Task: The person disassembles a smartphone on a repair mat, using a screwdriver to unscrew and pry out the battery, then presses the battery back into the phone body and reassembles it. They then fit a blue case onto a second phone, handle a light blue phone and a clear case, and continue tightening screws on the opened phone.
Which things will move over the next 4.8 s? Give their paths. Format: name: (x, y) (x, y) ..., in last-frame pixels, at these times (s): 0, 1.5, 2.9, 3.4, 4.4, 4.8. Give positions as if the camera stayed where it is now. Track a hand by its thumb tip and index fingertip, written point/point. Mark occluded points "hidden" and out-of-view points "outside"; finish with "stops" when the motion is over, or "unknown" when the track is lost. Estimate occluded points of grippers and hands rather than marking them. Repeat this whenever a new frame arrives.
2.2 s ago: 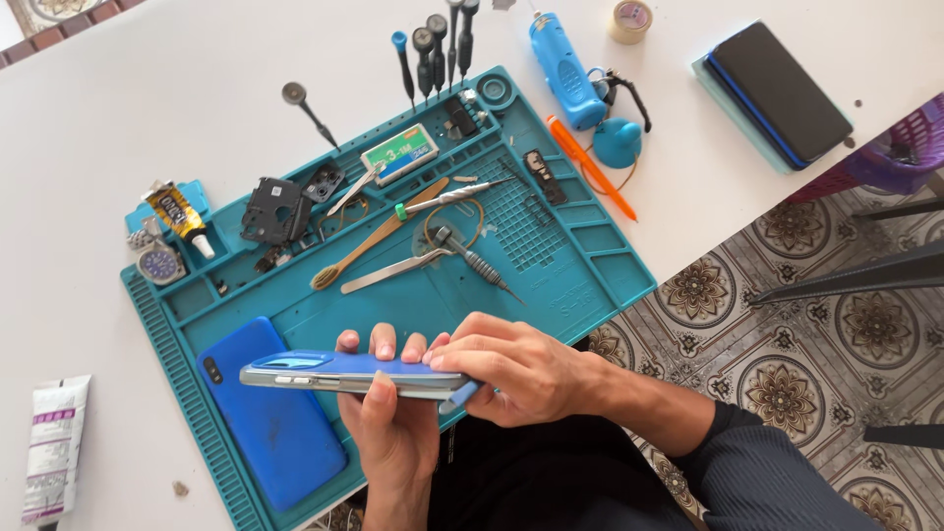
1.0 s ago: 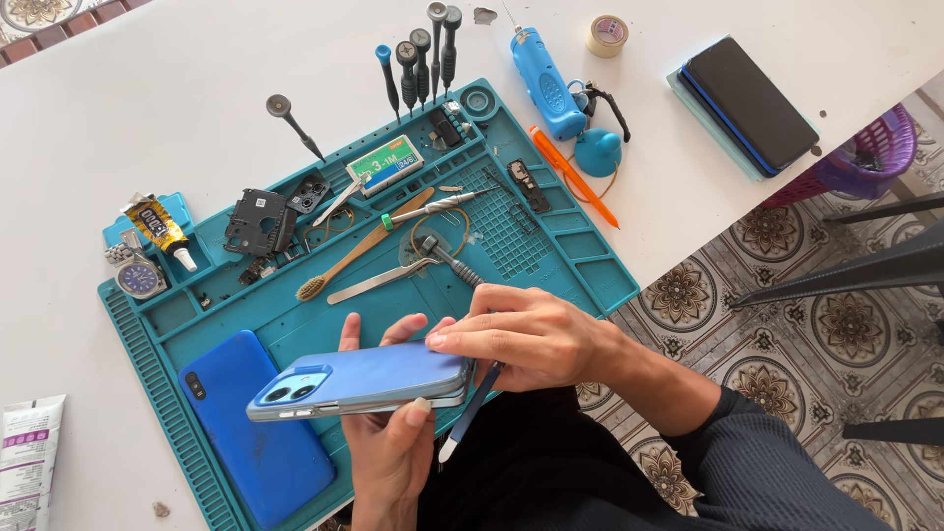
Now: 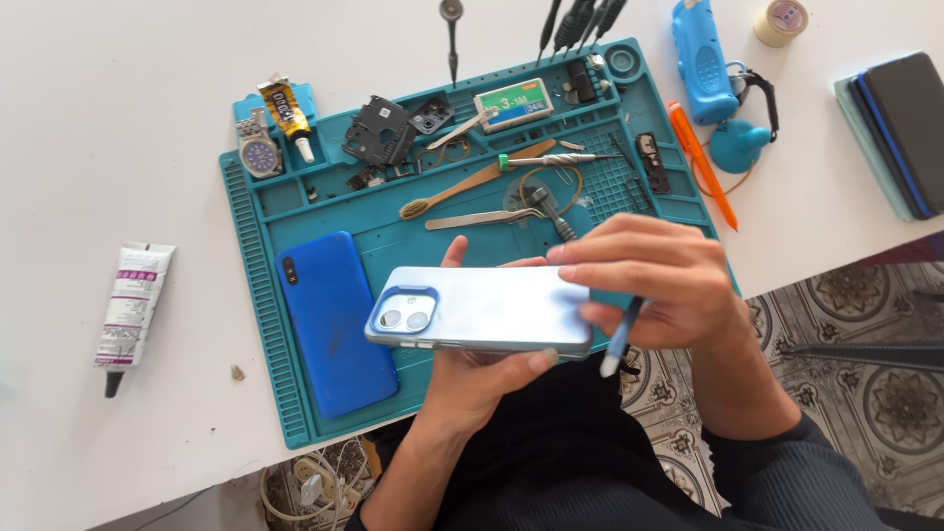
light blue smartphone body: (479, 327) (501, 349) (415, 346) (406, 361) (435, 326) (436, 324)
clear phone case with blue trim: (481, 308) (516, 239) (259, 358) stops
light blue phone back cover with gray inside: hidden (501, 349) (415, 346) (406, 361) (435, 323) (436, 320)
dark blue pry tool: (622, 333) (577, 196) (497, 270) (489, 268) (477, 270) (477, 270)
left hand: (547, 353)/(464, 238) (528, 364)/(522, 276) (447, 343)/(423, 286) (381, 380)/(400, 293) (412, 376)/(419, 273) (416, 376)/(421, 271)
right hand: (573, 324)/(568, 267) (555, 220)/(556, 186) (520, 291)/(510, 264) (505, 304)/(508, 268) (513, 374)/(500, 292) (506, 383)/(497, 289)

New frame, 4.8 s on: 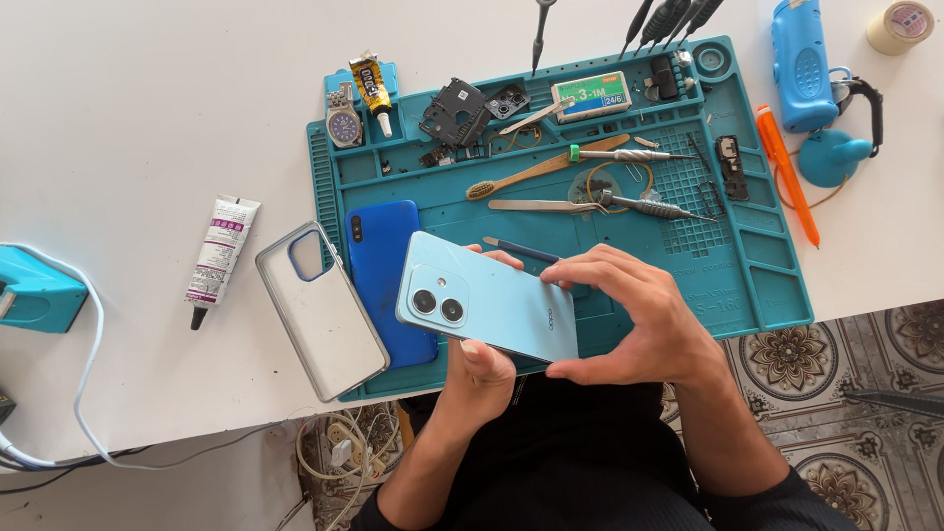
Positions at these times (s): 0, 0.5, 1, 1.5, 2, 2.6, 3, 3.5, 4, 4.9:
light blue smartphone body: (488, 299) (492, 302) (479, 309) (481, 306) (481, 311) (488, 311) (481, 308) (441, 354) (280, 371) (478, 329)
light blue phone back cover with gray inside: (488, 296) (493, 301) (496, 298) (604, 228) (572, 238) (568, 235) (559, 238) (594, 226) (446, 270) (366, 299)
left hand: (466, 344)/(478, 249) (477, 350)/(503, 256) (459, 349)/(499, 290) (434, 351)/(481, 249) (428, 357)/(483, 245) (443, 371)/(501, 251) (425, 360)/(465, 247) (367, 364)/(455, 283) (187, 359)/(310, 307) (461, 326)/(480, 262)
right hand: (549, 368)/(551, 274) (552, 370)/(550, 261) (550, 374)/(554, 257) (632, 263)/(641, 254) (581, 292)/(574, 282) (580, 292)/(621, 306) (625, 281)/(644, 264) (648, 236)/(651, 203) (484, 335)/(471, 271) (575, 251)/(581, 207)

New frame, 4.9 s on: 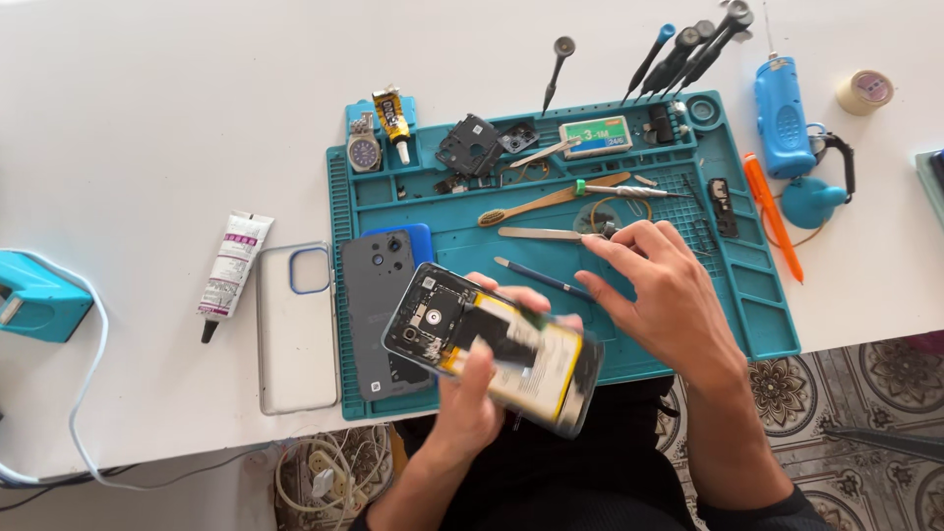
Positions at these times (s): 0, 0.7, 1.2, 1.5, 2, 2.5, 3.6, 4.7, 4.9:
dark blue pry tool: (553, 282) (613, 264) (670, 246) (713, 233) (742, 282) stops
bamboo toothbrush: (553, 199) (553, 199) (553, 199) (553, 199) (553, 199) (553, 199) (550, 200) (741, 185) (747, 183)
left hand: (480, 343)/(494, 284) (476, 324)/(482, 278) stops
right hand: (581, 278)/(587, 237) (684, 253)/(690, 241) (648, 262)/(657, 221) (656, 240)/(673, 200) (644, 203)/(642, 189) (634, 202)/(631, 184) (615, 199)/(613, 167) (747, 249)/(758, 247) (753, 247)/(765, 246)

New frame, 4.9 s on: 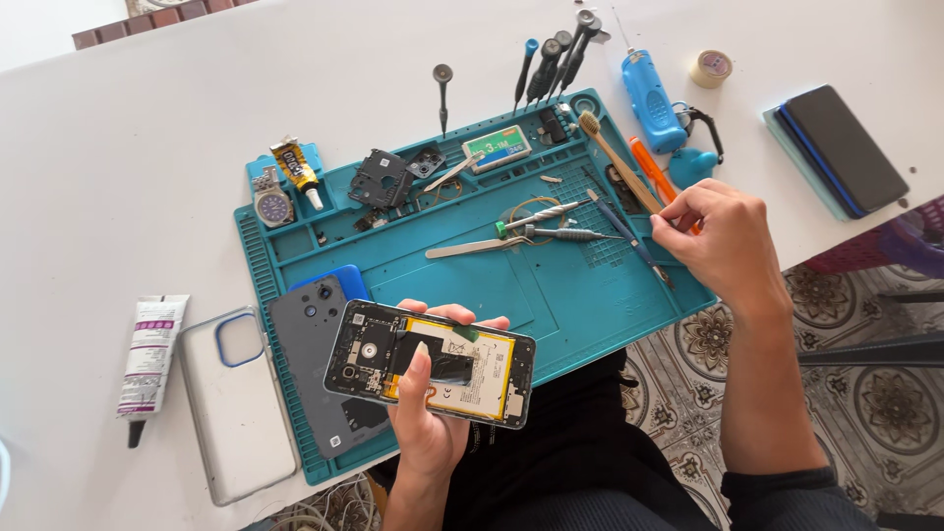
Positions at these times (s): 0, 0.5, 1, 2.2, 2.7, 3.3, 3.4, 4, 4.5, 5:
bamboo toothbrush: (621, 167) (645, 167) stops
silver screwdriver with green cap: (546, 214) (546, 214) (546, 214) (546, 214) (588, 143) (525, 91) (502, 86) (498, 77) (482, 84) (487, 88)
right hand: (654, 219)/(664, 216) (649, 211)/(662, 195) (609, 219)/(617, 205) (584, 207)/(576, 183) (624, 149)/(616, 150) (509, 124)/(506, 108) (496, 111)/(491, 94) (489, 101)/(485, 84) (480, 107)/(480, 94) (571, 250)/(572, 224)

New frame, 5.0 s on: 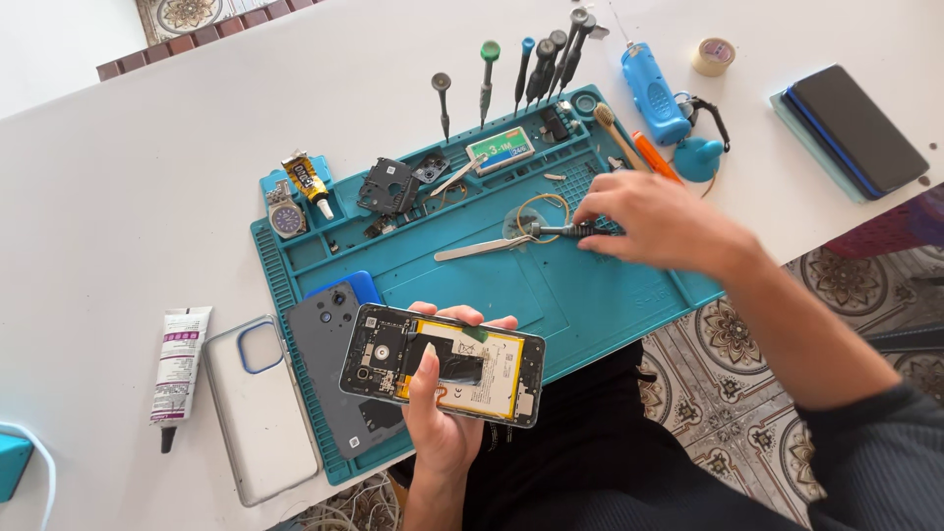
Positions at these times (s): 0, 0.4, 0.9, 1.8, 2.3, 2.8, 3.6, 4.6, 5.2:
gray precision screwdriver: (580, 230) (559, 267) (558, 278) (558, 278) (557, 274) (540, 222) (552, 199) (592, 207) (529, 247)
yellow rubber band: (544, 217) (544, 217) (545, 225) (579, 108) (572, 118) stops
small clear plastic packet: (524, 226) (524, 226) (524, 226) (524, 226) (524, 226) (523, 230) (519, 201) (505, 187) (505, 187)
right hand: (578, 247)/(578, 221) (564, 280)/(566, 260) (565, 221)/(562, 205) (595, 81)/(595, 56) (542, 289)/(549, 272) (527, 256)/(538, 212) (524, 209)/(533, 200) (568, 219)/(567, 168) (520, 266)/(527, 251)

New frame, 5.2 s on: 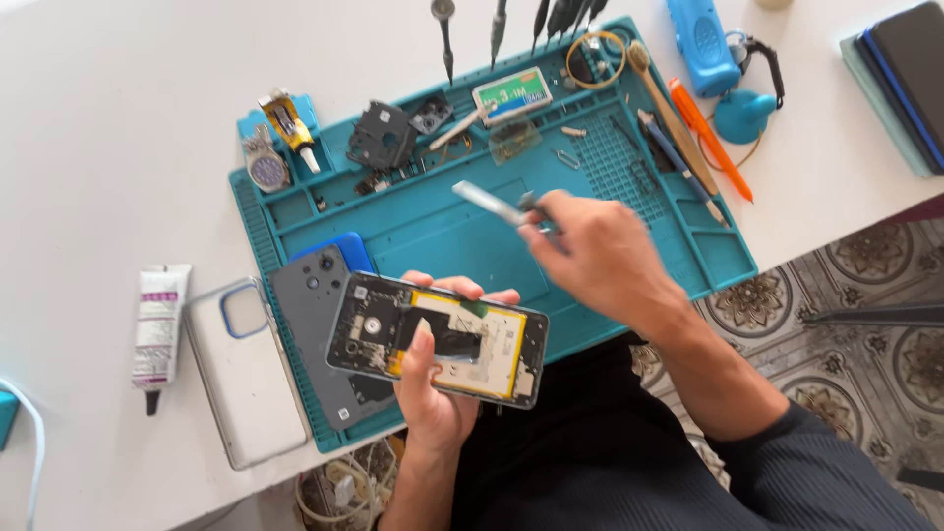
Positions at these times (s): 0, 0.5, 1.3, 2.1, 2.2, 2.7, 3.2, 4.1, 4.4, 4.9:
light blue smartphone body: (438, 339) (445, 332) (459, 309) (466, 290) (461, 290) (464, 289) (478, 288) stops
gray precision screwdriver: (537, 211) (660, 163) (618, 223) (622, 216) (624, 216) (620, 215) (629, 203) (550, 197) (541, 206) (531, 217)
curved metal tweezers: (500, 208) (608, 161) (595, 151) stops
left hand: (422, 329)/(427, 275) (410, 330)/(437, 270) (471, 340)/(350, 283) (498, 326)/(373, 264) (482, 335)/(359, 272) (480, 337)/(371, 282) (569, 315)/(492, 236) (563, 295)/(488, 235) (574, 305)/(488, 236) (574, 279)/(518, 217)
right hand: (526, 231)/(535, 214) (660, 167)/(655, 156) (593, 233)/(634, 185) (590, 241)/(635, 177) (590, 242)/(634, 178) (589, 237)/(631, 171) (602, 220)/(656, 156) (532, 209)/(566, 168) (525, 212)/(544, 177) (537, 232)/(536, 200)

